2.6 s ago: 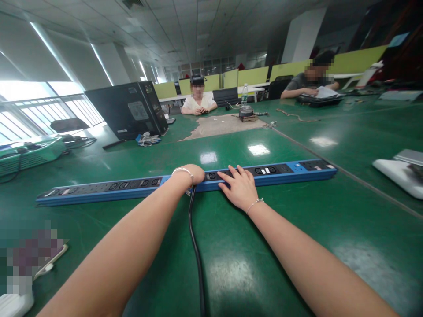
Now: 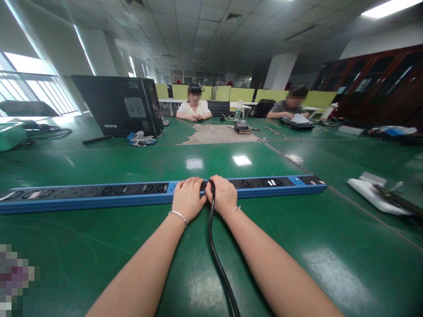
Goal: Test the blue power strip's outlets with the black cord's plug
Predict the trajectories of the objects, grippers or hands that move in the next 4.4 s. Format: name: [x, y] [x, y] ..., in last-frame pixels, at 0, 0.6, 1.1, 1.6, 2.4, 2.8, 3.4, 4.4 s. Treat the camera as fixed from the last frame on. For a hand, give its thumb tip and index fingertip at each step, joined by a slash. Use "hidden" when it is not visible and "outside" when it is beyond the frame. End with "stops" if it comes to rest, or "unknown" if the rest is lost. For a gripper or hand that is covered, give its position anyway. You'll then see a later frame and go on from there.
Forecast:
black power cord plug: [211, 184] [214, 184] [229, 173] [263, 180] [261, 183] [261, 182] [262, 183] [293, 177]
right hand: [210, 184]/[210, 184] [209, 182]/[210, 179] [231, 167]/[224, 166] [261, 176]/[255, 175] [255, 181]/[253, 175] [255, 180]/[254, 174] [260, 176]/[255, 175] [289, 175]/[285, 173]

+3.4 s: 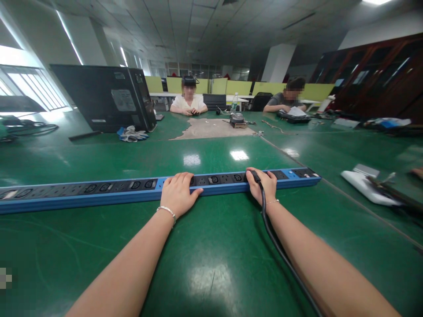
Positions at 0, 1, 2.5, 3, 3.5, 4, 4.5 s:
black power cord plug: [254, 176] [287, 170] [286, 172] [301, 168] [295, 170] stops
right hand: [252, 169]/[248, 169] [282, 167]/[279, 166] [281, 169]/[276, 169] [304, 165]/[296, 162] [292, 168]/[286, 166] stops

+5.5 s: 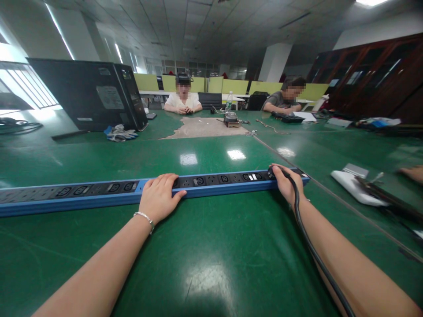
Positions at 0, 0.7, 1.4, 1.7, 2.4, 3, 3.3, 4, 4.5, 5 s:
black power cord plug: [275, 170] [276, 174] [276, 174] [277, 175] [259, 169] [241, 174] [241, 176] [242, 177] [222, 177] [191, 175]
right hand: [275, 167]/[271, 167] [269, 173]/[268, 168] [270, 172]/[268, 170] [270, 172]/[268, 170] [259, 166]/[255, 164] [235, 172]/[235, 169] [235, 176]/[236, 168] [238, 171]/[236, 170] [221, 174]/[219, 170] [184, 171]/[186, 172]

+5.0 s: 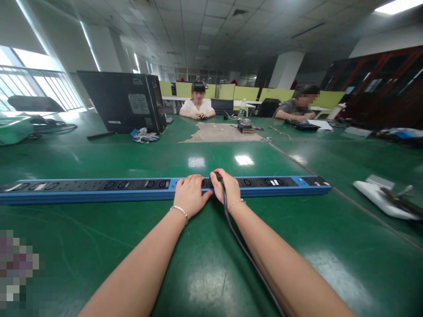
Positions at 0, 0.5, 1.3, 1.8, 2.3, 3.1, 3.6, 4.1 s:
black power cord plug: [217, 177] [214, 182] [213, 182] [213, 180] [211, 175] [169, 179] [173, 183] [174, 183]
left hand: [210, 191]/[205, 179] [208, 188]/[206, 179] [210, 189]/[211, 178] [213, 184]/[215, 177] [213, 180]/[214, 172] [173, 181]/[172, 174] [178, 186]/[176, 178] [181, 183]/[179, 177]
right hand: [212, 173]/[212, 174] [211, 180]/[211, 178] [222, 197]/[215, 177] [218, 193]/[217, 176] stops

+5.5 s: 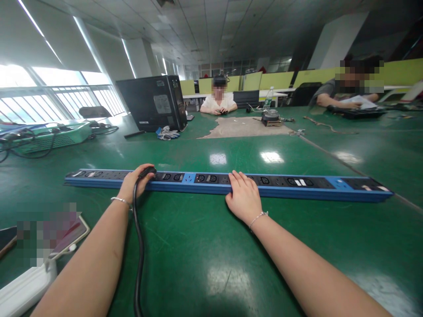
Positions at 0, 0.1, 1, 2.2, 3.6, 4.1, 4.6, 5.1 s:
black power cord plug: [148, 171] [150, 173] [151, 176] [179, 171] [186, 177] [182, 165] [221, 172] [224, 176]
left hand: [154, 173]/[153, 167] [155, 175]/[155, 169] [157, 178]/[156, 170] [182, 175]/[183, 166] [189, 179]/[191, 172] [186, 167]/[185, 158] [225, 176]/[224, 169] [228, 179]/[227, 171]

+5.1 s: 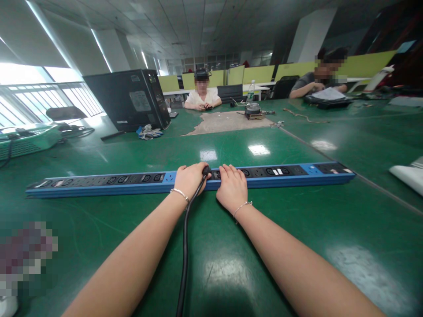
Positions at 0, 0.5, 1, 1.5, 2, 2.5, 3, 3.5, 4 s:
black power cord plug: [206, 172] [205, 174] [205, 175] [205, 178] [205, 179] [206, 177] [260, 161] [263, 167] [260, 172]
left hand: [209, 174]/[208, 167] [209, 177]/[209, 168] [210, 186]/[206, 166] [204, 183]/[203, 170] [205, 183]/[203, 169] [206, 182]/[203, 169] [214, 186]/[205, 169] stops
right hand: [222, 182]/[220, 167] [222, 183]/[220, 168] [220, 182]/[217, 165] [207, 179]/[200, 172] [209, 178]/[200, 168] [208, 176]/[201, 168] [259, 162]/[258, 155] [264, 169]/[261, 160] [259, 175]/[255, 165]

